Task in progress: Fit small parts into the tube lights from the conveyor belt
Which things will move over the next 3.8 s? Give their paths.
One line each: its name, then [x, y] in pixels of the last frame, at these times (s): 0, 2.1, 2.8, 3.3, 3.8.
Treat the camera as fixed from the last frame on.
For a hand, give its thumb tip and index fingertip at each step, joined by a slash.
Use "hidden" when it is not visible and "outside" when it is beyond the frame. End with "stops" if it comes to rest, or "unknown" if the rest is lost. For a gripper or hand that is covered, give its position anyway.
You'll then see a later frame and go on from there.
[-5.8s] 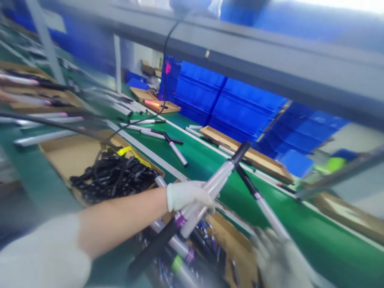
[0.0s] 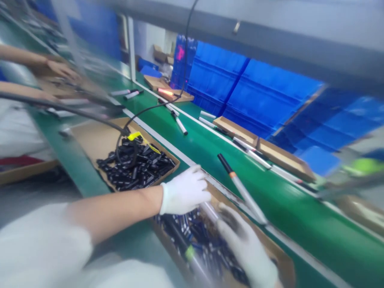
tube light with lime collar: [194, 261] [221, 255] hidden hidden [244, 204]
left hand: [202, 205]/[206, 201] [199, 240]/[204, 231] [214, 196]/[215, 192] [208, 188]/[212, 185] [217, 192]/[220, 187]

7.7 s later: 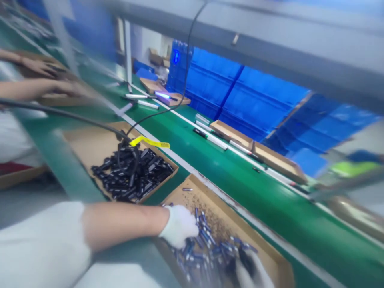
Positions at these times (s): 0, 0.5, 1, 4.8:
left hand: [184, 245]/[188, 239] [192, 189]/[198, 202] [192, 194]/[197, 201] unknown

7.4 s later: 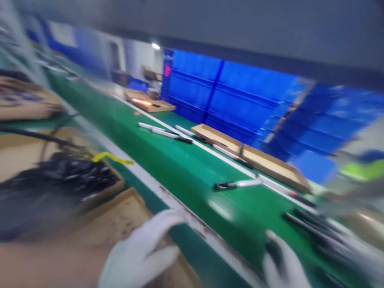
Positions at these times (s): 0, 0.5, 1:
left hand: [171, 249]/[183, 222] [113, 198]/[123, 192] [165, 195]/[171, 171]

